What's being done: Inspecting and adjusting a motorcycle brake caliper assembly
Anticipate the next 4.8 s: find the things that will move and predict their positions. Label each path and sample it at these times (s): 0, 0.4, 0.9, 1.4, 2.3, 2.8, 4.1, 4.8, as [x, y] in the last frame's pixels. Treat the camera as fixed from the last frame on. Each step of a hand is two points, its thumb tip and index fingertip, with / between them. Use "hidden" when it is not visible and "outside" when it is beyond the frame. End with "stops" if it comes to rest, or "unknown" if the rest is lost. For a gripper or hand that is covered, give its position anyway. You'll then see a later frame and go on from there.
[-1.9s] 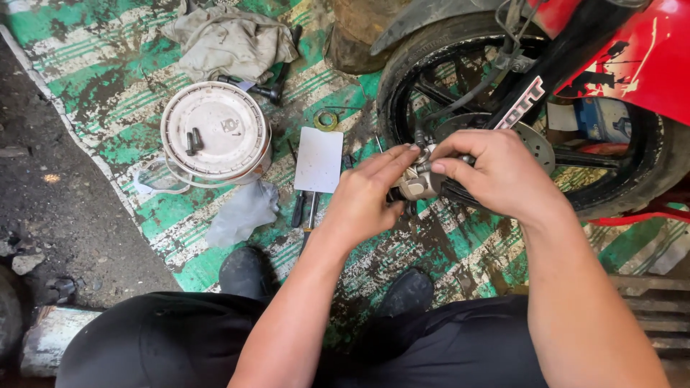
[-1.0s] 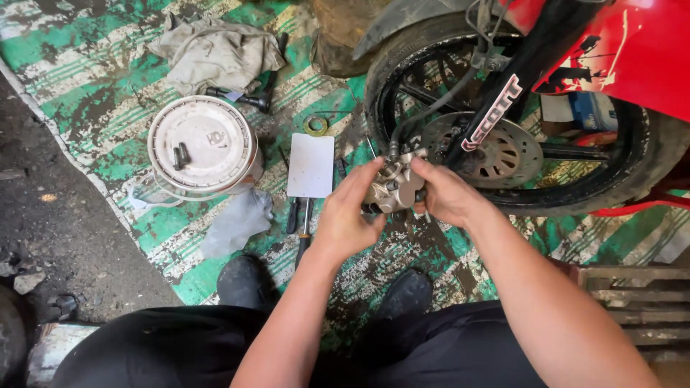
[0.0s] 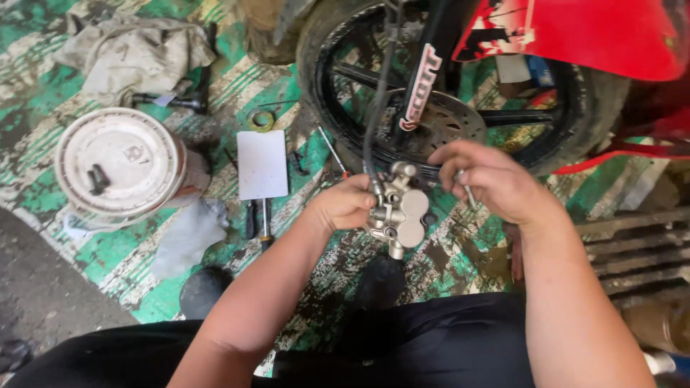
silver brake caliper: [398, 212] [375, 191] [361, 172] [362, 168] [359, 174] [361, 170] [356, 168] [362, 171]
metal caliper pin: hidden [442, 183] [386, 168] [378, 170] [370, 170] [368, 170] [357, 166] [369, 172]
left hand: [378, 209]/[398, 187] [338, 137]/[373, 153] [351, 122]/[359, 139] [356, 126]/[358, 138] [360, 132]/[360, 147] [359, 129]/[359, 146] [332, 122]/[345, 144] [328, 122]/[354, 137]
right hand: [460, 183]/[433, 161] [448, 188]/[446, 170] [393, 176]/[400, 165] [390, 175]/[386, 170] [380, 178]/[378, 169] [376, 174]/[376, 165] [361, 167]/[368, 179] [375, 181]/[378, 174]

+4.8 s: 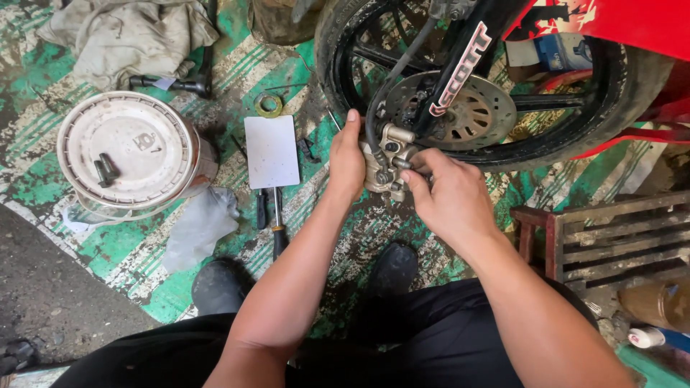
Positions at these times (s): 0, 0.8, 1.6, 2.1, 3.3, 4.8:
silver brake caliper: [387, 162] [386, 160] [386, 167] [395, 183] [388, 165] [372, 160]
metal caliper pin: [401, 164] [399, 161] hidden hidden [410, 155] [393, 148]
left hand: [353, 111]/[378, 126] [359, 114]/[377, 126] [364, 113]/[383, 128] [396, 136]/[412, 148] [386, 135]/[380, 144] [366, 130]/[362, 135]
right hand: [408, 174]/[410, 167] [406, 169]/[409, 167] [401, 166]/[401, 186] [391, 213]/[422, 174] [401, 186]/[418, 153] [389, 181]/[400, 133]

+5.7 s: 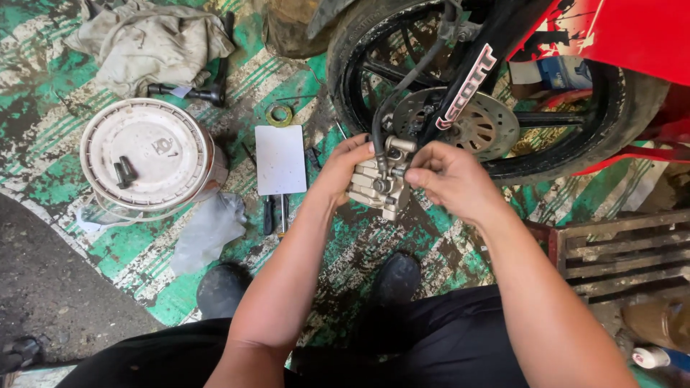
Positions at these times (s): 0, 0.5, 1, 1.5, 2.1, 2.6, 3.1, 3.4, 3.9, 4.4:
silver brake caliper: [381, 178] [382, 189] [386, 192] [382, 182] [356, 174] [316, 161] [316, 100] [342, 63] [344, 113] [367, 136]
metal caliper pin: hidden hidden hidden hidden [475, 213] [450, 202] [414, 158] [392, 130] hidden hidden
left hand: [381, 147]/[384, 146] [386, 154]/[390, 157] [397, 160]/[397, 160] [380, 148]/[381, 150] [319, 132]/[367, 142] [282, 148]/[318, 149] [234, 100]/[329, 99] [346, 96]/[327, 64] [352, 151]/[320, 86] [363, 174]/[335, 94]
right hand: [411, 176]/[413, 169] [403, 182]/[399, 176] [409, 186]/[406, 175] [459, 196]/[441, 160] [480, 228]/[451, 186] [460, 204]/[434, 186] [367, 88]/[364, 102] [397, 65]/[395, 80] [380, 177]/[370, 82] [368, 204]/[382, 91]

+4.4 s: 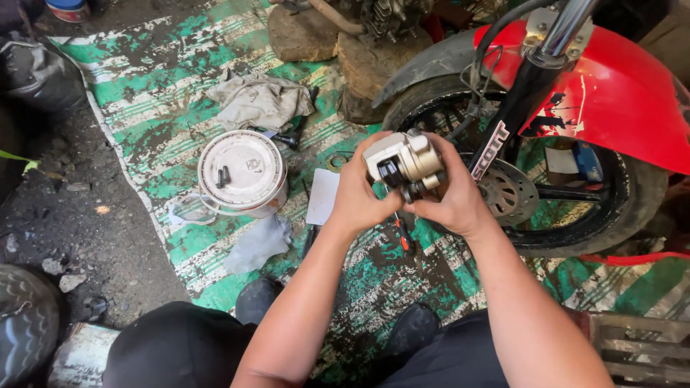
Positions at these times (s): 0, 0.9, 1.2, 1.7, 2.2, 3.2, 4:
silver brake caliper: [404, 164] [419, 167] [422, 169] [395, 166] [407, 169] [410, 174] [397, 148]
left hand: [398, 191]/[387, 132] [402, 192]/[408, 131] [405, 194]/[413, 135] [381, 187]/[389, 129] [385, 189]/[401, 128] [391, 193]/[407, 132] [367, 142]/[372, 136]
right hand: [398, 215]/[420, 137] [407, 213]/[420, 138] [407, 218]/[421, 139] [393, 206]/[417, 134] [389, 206]/[415, 137] [391, 208]/[413, 138] [415, 151]/[419, 147]

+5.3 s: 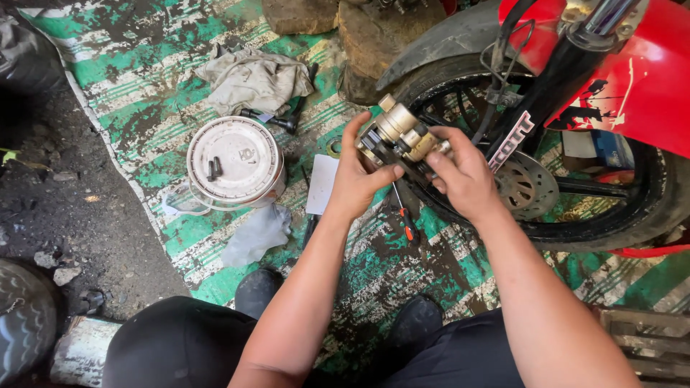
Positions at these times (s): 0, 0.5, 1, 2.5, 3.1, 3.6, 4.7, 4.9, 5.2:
silver brake caliper: [399, 140] [391, 142] [375, 152] [385, 146] [382, 147] [398, 142] [432, 152] [437, 159] [447, 171]
metal caliper pin: [433, 175] [443, 185] [451, 193] [446, 195] [442, 186] [438, 177] hidden hidden hidden
left hand: [402, 166]/[372, 114] [371, 151]/[370, 143] [357, 158]/[379, 148] [368, 148]/[399, 151] [366, 159]/[381, 142] [383, 159]/[367, 137] [399, 158]/[406, 120] [422, 194]/[416, 141] [418, 189]/[432, 142]
right hand: [432, 154]/[429, 135] [426, 192]/[430, 144] [458, 198]/[430, 180] [432, 201]/[420, 188] [415, 185]/[423, 174] [407, 175]/[438, 148] [444, 185]/[464, 186] [446, 188]/[466, 192] [448, 205]/[484, 199]

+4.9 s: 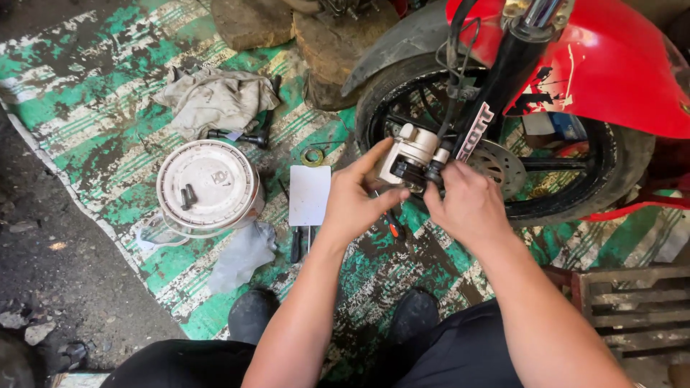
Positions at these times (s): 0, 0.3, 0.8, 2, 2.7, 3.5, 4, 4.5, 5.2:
silver brake caliper: [413, 158] [424, 169] [432, 179] [400, 161] [387, 155] [383, 158] [367, 160] [385, 167] [414, 181]
left hand: [403, 195]/[390, 144] [399, 191]/[405, 144] [413, 189]/[431, 168] [368, 175]/[362, 144] [377, 166]/[357, 135] [379, 173]/[357, 142] [348, 174]/[337, 163] [374, 180]/[348, 165] [416, 199]/[395, 173]
right hand: [425, 185]/[445, 186] [429, 202]/[463, 191] [436, 198]/[446, 195] [422, 197]/[433, 151] [403, 180]/[423, 156] [405, 185]/[418, 161] [397, 191]/[409, 138] [402, 196]/[415, 150] [420, 204]/[445, 153]

